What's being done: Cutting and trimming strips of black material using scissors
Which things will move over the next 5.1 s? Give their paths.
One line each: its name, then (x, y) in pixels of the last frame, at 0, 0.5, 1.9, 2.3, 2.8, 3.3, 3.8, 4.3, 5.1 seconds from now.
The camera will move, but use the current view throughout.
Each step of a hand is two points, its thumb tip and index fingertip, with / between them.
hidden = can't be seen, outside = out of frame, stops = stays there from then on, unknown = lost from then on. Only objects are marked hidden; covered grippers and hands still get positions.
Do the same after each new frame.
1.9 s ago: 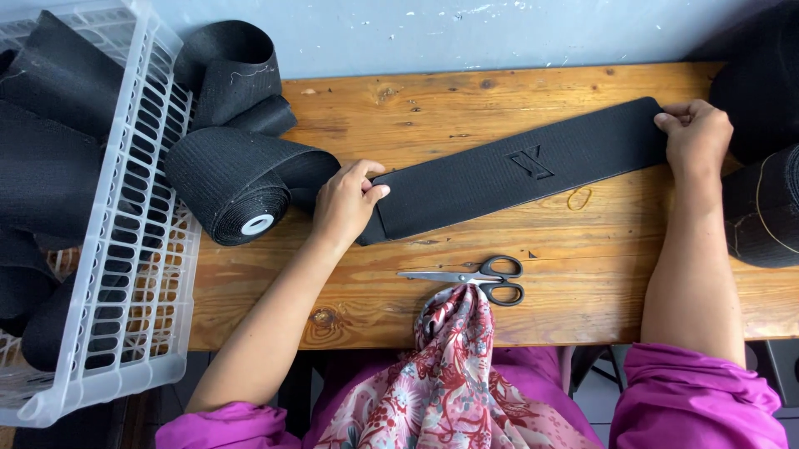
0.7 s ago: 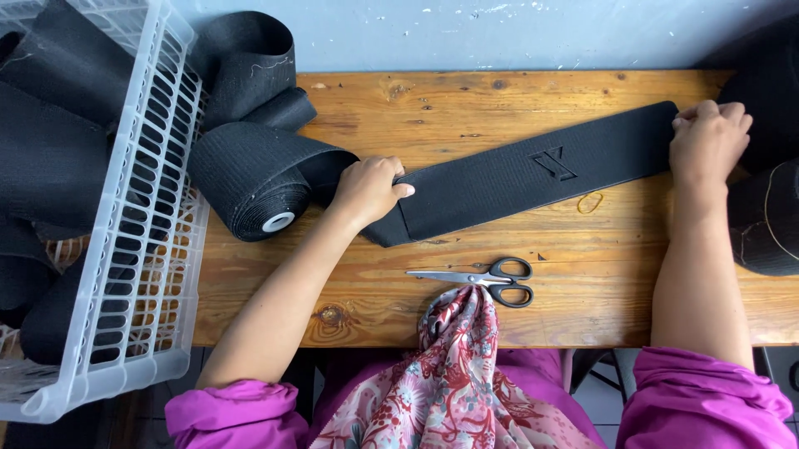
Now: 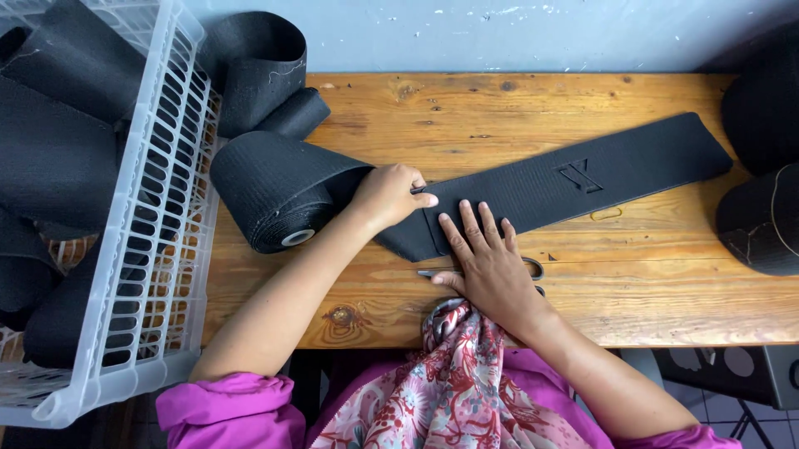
black strip with cut-out logo: (572, 180) (573, 179) (548, 179) (536, 179) (524, 174) (530, 178) stops
loose black material roll with white core: (273, 191) (270, 197) (252, 195) (242, 191) (237, 189) (249, 193) stops
left hand: (429, 199)/(420, 192) (420, 194)/(422, 193) (411, 198)/(409, 194) (402, 193)/(396, 194) (393, 191)/(394, 186) (398, 185)/(392, 174) (398, 190)/(394, 185) (392, 193)/(386, 188) (394, 191)/(397, 179)
right hand: (430, 279)/(442, 214) (432, 270)/(440, 213) (670, 139)/(694, 124) (688, 132)/(684, 134) (672, 146)/(679, 129) (675, 141)/(683, 131) (677, 141)/(682, 134) (673, 146)/(690, 133) (678, 147)/(679, 133)

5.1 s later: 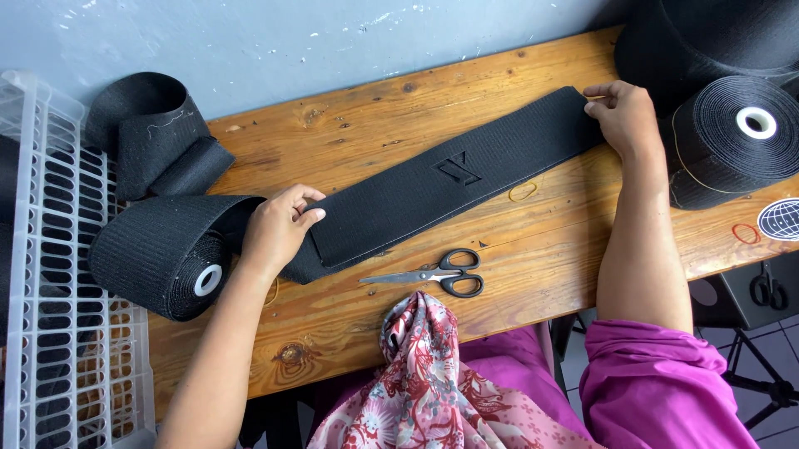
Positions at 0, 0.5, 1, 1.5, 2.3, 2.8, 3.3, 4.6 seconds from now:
black strip with cut-out logo: (452, 173) (455, 174) (456, 175) (458, 173) (453, 161) (457, 170) (458, 170) (483, 172)
loose black material roll with white core: (162, 256) (161, 256) (163, 256) (163, 257) (162, 251) (162, 253) (165, 252) (212, 249)
left hand: (321, 215)/(321, 203) (321, 215)/(321, 207) (322, 215)/(322, 204) (328, 214)/(312, 203) (322, 209)/(309, 207) (324, 206)/(311, 205) (328, 215)/(317, 207) (352, 210)/(350, 208)
right hand: (586, 107)/(585, 94) (582, 106)/(585, 94) (585, 105)/(586, 94) (589, 106)/(586, 98) (598, 76)/(620, 72) (588, 105)/(588, 96) (593, 103)/(581, 103) (374, 279)/(364, 228)

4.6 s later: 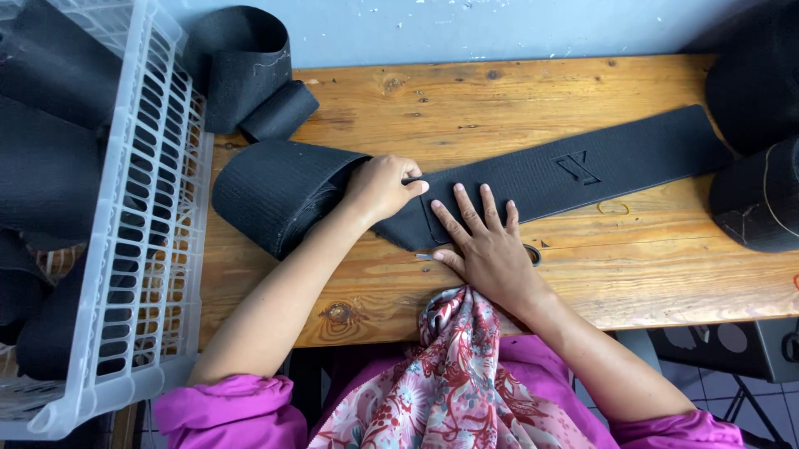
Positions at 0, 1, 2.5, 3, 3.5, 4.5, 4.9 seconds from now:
black strip with cut-out logo: (568, 172) (573, 171) (582, 166) (579, 168) (581, 168) (545, 169) (538, 172)
loose black material roll with white core: (280, 197) (288, 190) (272, 191) (271, 202) (278, 199) (245, 190) (245, 193)
left hand: (421, 186)/(418, 184) (429, 186)/(429, 184) (429, 219)/(400, 193) (417, 188)/(418, 185) (438, 188)/(427, 185) (406, 183)/(404, 173) (401, 186)/(402, 178)
right hand: (433, 258)/(433, 205) (486, 248)/(480, 224) (452, 251)/(449, 207) (449, 253)/(444, 212) (446, 254)/(443, 212) (578, 153)/(587, 127) (676, 125)/(684, 114)

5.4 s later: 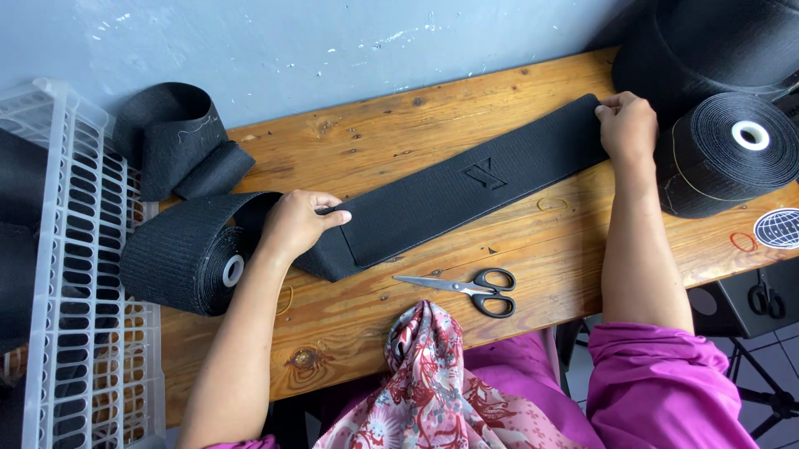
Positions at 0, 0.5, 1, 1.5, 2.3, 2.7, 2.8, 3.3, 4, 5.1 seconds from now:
black strip with cut-out logo: (476, 178) (468, 182) (467, 182) (469, 181) (476, 180) (475, 176) (480, 173) (478, 167) (481, 161) (481, 160)
loose black material roll with white core: (186, 254) (173, 255) (172, 255) (173, 256) (182, 258) (186, 258) (192, 257) (205, 249) (205, 254) (211, 252)
black-handled scissors: (466, 288) (466, 288) (466, 288) (466, 288) (466, 288) (466, 288) (466, 288) (466, 288) (470, 295) (452, 311)
left hand: (348, 216)/(344, 207) (337, 220)/(331, 202) (335, 218)/(327, 205) (336, 215)/(325, 211) (342, 217)/(334, 215) (350, 217)/(339, 216) (350, 217)/(345, 213) (358, 212)/(357, 209) (368, 217)/(361, 211) (373, 213)/(364, 215)
right hand: (600, 107)/(603, 105) (594, 109)/(597, 124) (595, 113)/(596, 122) (601, 113)/(598, 118) (603, 113)/(610, 104) (577, 118)/(571, 97) (493, 163)/(485, 143) (389, 281)/(377, 239) (487, 308)/(482, 281) (475, 317)/(474, 359)

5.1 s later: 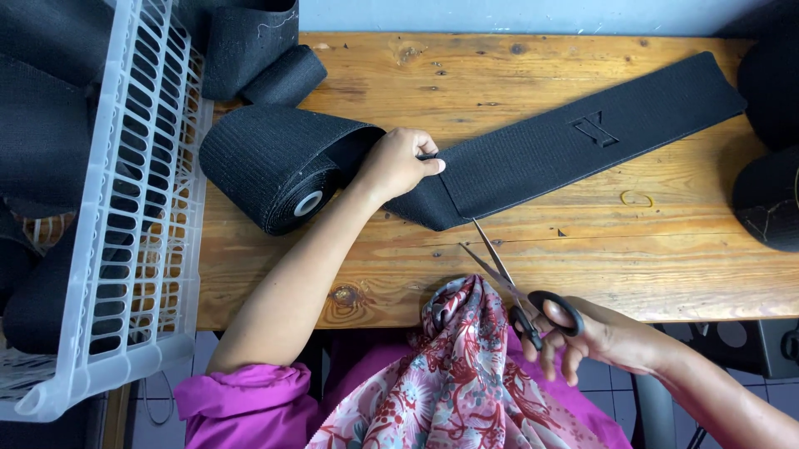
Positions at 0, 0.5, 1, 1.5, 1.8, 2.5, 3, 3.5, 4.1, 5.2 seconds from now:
black-handled scissors: (513, 289) (486, 249) (482, 244) (481, 244) (480, 247) (479, 247) (477, 246) (486, 242) (484, 238) (484, 247)
left hand: (443, 166)/(433, 166) (439, 167)/(439, 161) (441, 169)/(441, 164) (444, 168)/(443, 164) (441, 168)/(440, 166) (442, 168)/(440, 166) (442, 169)/(438, 166) (449, 173)/(452, 166) (452, 170)/(456, 162) (454, 167)/(453, 159)
right hand: (547, 303)/(525, 342) (510, 261)/(488, 302) (505, 257)/(486, 293) (501, 259)/(490, 291) (499, 263)/(492, 290) (496, 264)/(494, 293) (493, 267)/(492, 293) (502, 251)/(492, 291) (502, 245)/(483, 290) (500, 265)/(490, 293)

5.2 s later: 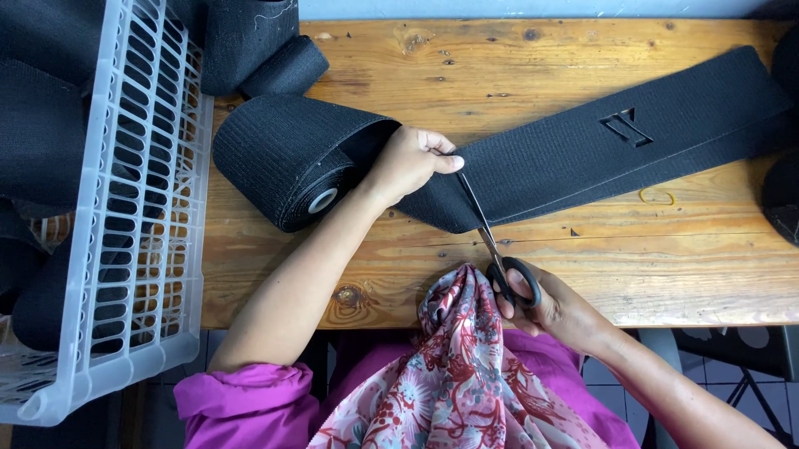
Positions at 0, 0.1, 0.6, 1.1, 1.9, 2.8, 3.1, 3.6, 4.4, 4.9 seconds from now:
left hand: (461, 164)/(461, 155) (461, 165)/(461, 156) (465, 171)/(465, 162) (464, 165)/(460, 165) (462, 168)/(457, 169) (441, 168)/(436, 182) (444, 167)/(449, 173) (443, 166)/(450, 172) (452, 164)/(451, 177) (450, 162)/(451, 176)
right hand: (508, 268)/(498, 296) (506, 273)/(496, 299) (506, 265)/(497, 294) (502, 267)/(493, 292) (497, 270)/(488, 296) (496, 276)/(495, 298) (497, 276)/(493, 297) (494, 258)/(485, 281) stops

